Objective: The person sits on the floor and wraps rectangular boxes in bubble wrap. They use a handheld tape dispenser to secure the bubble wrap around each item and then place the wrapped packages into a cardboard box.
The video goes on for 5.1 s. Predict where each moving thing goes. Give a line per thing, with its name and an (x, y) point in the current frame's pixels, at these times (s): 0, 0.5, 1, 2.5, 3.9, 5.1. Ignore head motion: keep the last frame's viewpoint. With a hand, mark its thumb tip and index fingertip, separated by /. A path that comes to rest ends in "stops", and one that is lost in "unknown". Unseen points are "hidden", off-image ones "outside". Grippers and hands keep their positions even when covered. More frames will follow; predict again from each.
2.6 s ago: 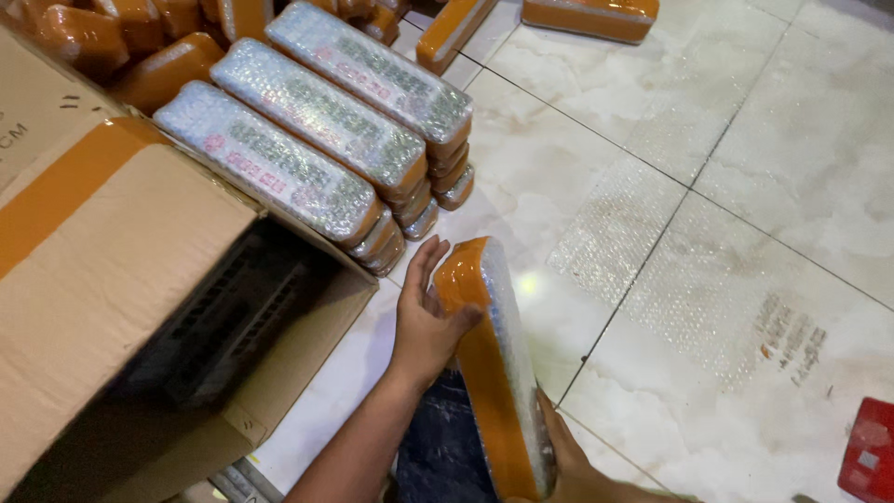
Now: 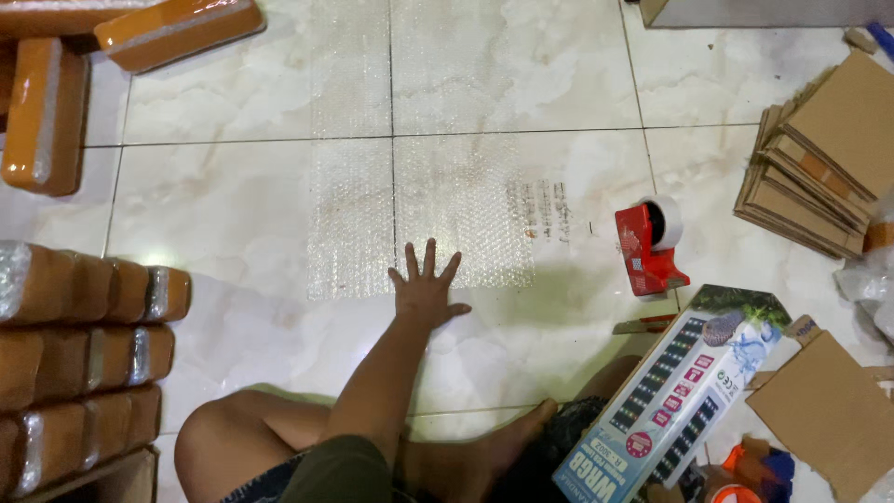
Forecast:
long printed aquarium light box: hidden (668, 391) (435, 312) (413, 355) (403, 353) (413, 299)
clear bubble wrap sheet: (419, 217) (429, 294) (423, 307) (426, 288) (424, 309) (429, 294)
left hand: (471, 317)/(458, 265) (465, 431)/(459, 359) (399, 414)/(403, 414) (392, 408)/(396, 401) (359, 406)/(357, 329) (415, 309)/(402, 267)

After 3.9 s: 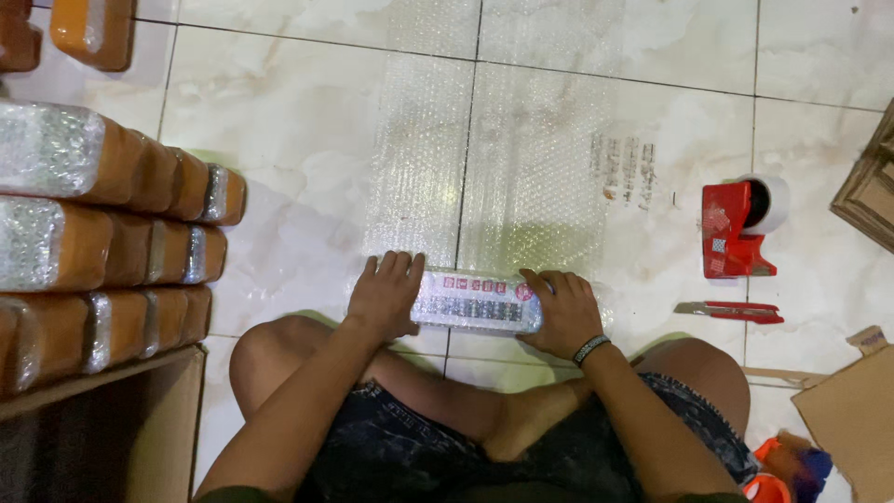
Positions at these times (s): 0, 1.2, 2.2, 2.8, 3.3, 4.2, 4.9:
long printed aquarium light box: (472, 300) (490, 247) (488, 231) (479, 291) (479, 291) (490, 291) (498, 320)
red utility knife: (731, 310) (731, 310) (730, 315) (636, 230) (401, 237) (754, 327) (754, 327)
clear bubble wrap sheet: (482, 258) (490, 233) (487, 232) (483, 288) (487, 289) (485, 292) (496, 320)
left hand: (422, 345)/(429, 268) (496, 257)/(479, 212) (507, 276)/(499, 214) (404, 244)/(401, 197) (382, 257)/(387, 214) (500, 243)/(483, 204) (468, 290)/(464, 290)
right hand: (516, 343)/(527, 279) (510, 297)/(499, 228) (742, 352)/(724, 307) (642, 262)/(632, 224) (429, 249)/(403, 248) (504, 340)/(505, 265) (492, 331)/(492, 292)

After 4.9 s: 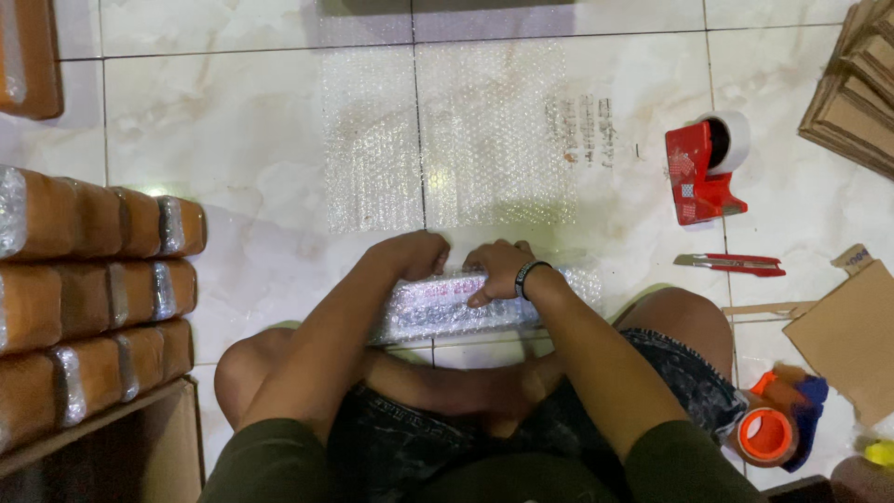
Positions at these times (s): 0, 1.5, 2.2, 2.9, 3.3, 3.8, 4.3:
long printed aquarium light box: (475, 303) (504, 266) (476, 275) (511, 400) (508, 384) (601, 323) (618, 341)
clear bubble wrap sheet: (475, 303) (501, 265) (475, 271) (508, 368) (506, 357) (582, 303) (591, 339)
left hand: (442, 279)/(439, 279) (493, 310)/(505, 292) (506, 388)/(499, 375) (520, 413)/(496, 370) (493, 389)/(402, 321) (615, 374)/(631, 360) (619, 406)/(628, 392)
right hand: (472, 315)/(468, 276) (561, 251)/(569, 250) (486, 311)/(473, 250) (551, 392)/(533, 359) (518, 353)/(511, 305) (605, 334)/(599, 308) (740, 199)/(739, 209)

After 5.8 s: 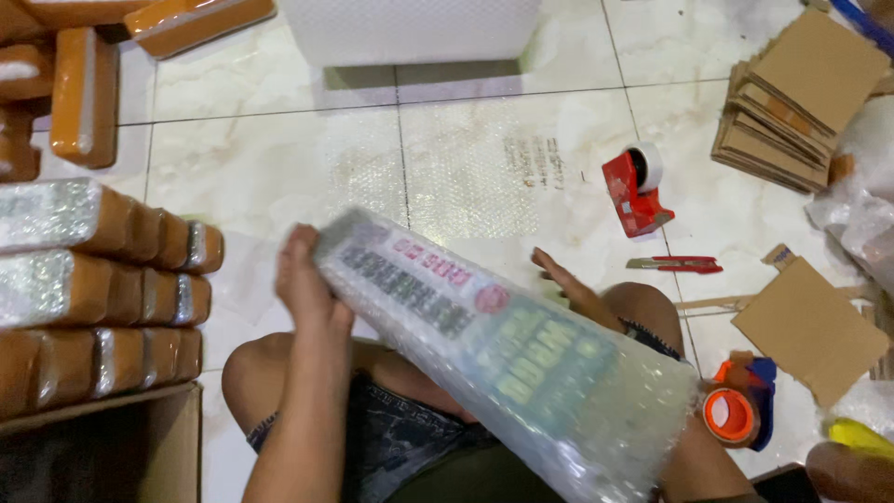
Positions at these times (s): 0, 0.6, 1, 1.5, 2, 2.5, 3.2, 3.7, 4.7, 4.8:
long printed aquarium light box: (489, 342) (500, 324) (491, 293) (496, 289) (515, 256) (473, 262) (466, 270) (398, 262) (352, 263) (399, 266)
blue and orange handheld tape dispenser: (738, 401) (738, 401) (738, 401) (738, 401) (738, 401) (736, 394) (570, 290) (467, 273) (474, 276) (522, 264)
clear bubble wrap sheet: (503, 349) (504, 324) (498, 292) (496, 285) (515, 256) (473, 262) (466, 270) (398, 262) (352, 263) (399, 266)
left hand: (317, 242)/(309, 239) (500, 360)/(472, 276) (488, 340)/(440, 286) (492, 302)/(460, 265) (519, 290)/(536, 259) (437, 281)/(469, 267) (440, 287)/(475, 279) (455, 306)/(426, 218) (446, 320)/(448, 258) (487, 314)/(485, 237)
right hand: (547, 290)/(540, 253) (525, 345)/(494, 275) (618, 259)/(619, 256) (525, 291)/(551, 235) (543, 286)/(547, 258) (742, 416)/(773, 419) (581, 345)/(563, 279) (473, 322)/(484, 276) (493, 323)/(485, 273) (548, 320)/(529, 252)

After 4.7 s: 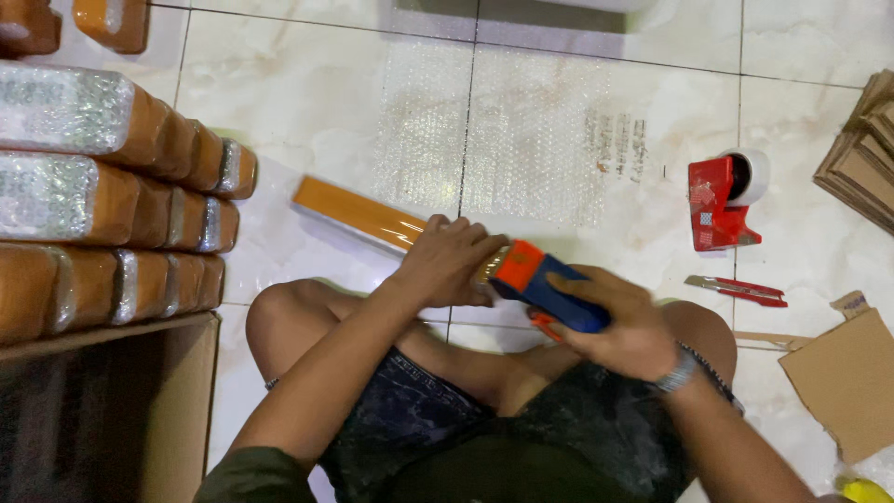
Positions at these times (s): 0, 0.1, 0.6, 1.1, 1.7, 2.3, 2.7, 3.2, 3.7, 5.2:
long printed aquarium light box: (405, 235) (470, 261) (568, 292) (486, 255) (394, 239) (515, 298) (513, 298) (537, 329) (579, 335) (424, 268)
blue and orange handheld tape dispenser: (548, 286) (625, 298) (692, 303) (534, 276) (498, 293) (589, 303) (663, 322) (638, 317) (674, 327) (770, 406)
clear bubble wrap sheet: (405, 235) (470, 261) (568, 292) (486, 255) (394, 239) (515, 298) (513, 298) (537, 329) (579, 335) (424, 268)
left hand: (495, 317)/(512, 251) (561, 338)/(577, 251) (603, 343)/(592, 276) (515, 330)/(497, 197) (439, 289)/(447, 219) (610, 372)/(595, 304) (525, 341)/(526, 272) (542, 393)/(556, 295) (583, 391)/(598, 313) (431, 283)/(399, 243)
right hand: (557, 341)/(560, 286) (640, 369)/(638, 288) (711, 398)/(695, 306) (543, 325)/(564, 296) (513, 324)/(509, 298) (631, 394)/(611, 326) (717, 423)/(676, 344) (675, 418)/(644, 382) (692, 435)/(670, 408) unknown

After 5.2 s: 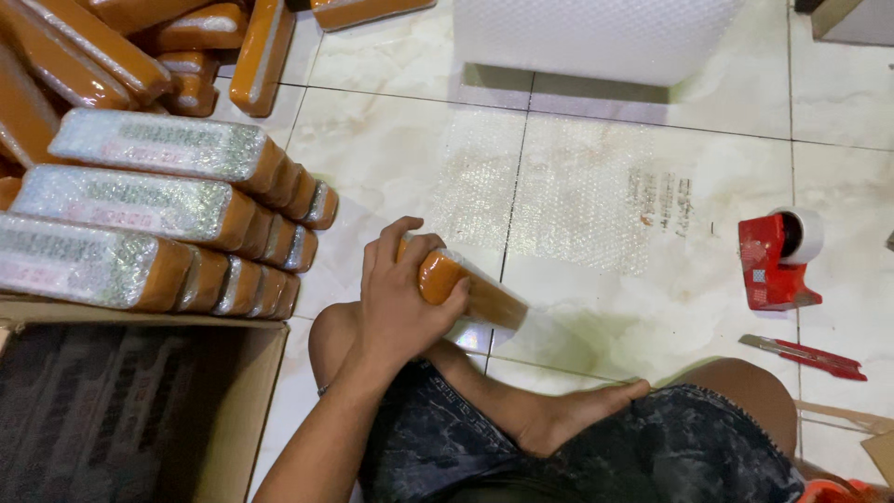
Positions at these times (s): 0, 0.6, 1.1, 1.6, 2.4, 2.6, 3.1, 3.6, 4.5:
long printed aquarium light box: (461, 284) (437, 357) (75, 179) (233, 216) stops
large bubble wrap roll: (594, 36) (594, 36) (594, 36) (594, 36) (615, 8) (615, 1) outside outside outside
clear bubble wrap sheet: (461, 284) (437, 357) (75, 179) (233, 216) stops
left hand: (466, 297)/(442, 260) (375, 347)/(297, 260) (399, 340)/(397, 328) (400, 338)/(398, 329) (531, 113)/(512, 51) (546, 250)/(544, 204) (521, 340)/(519, 299) (512, 348)/(517, 303) (327, 411)/(299, 396)

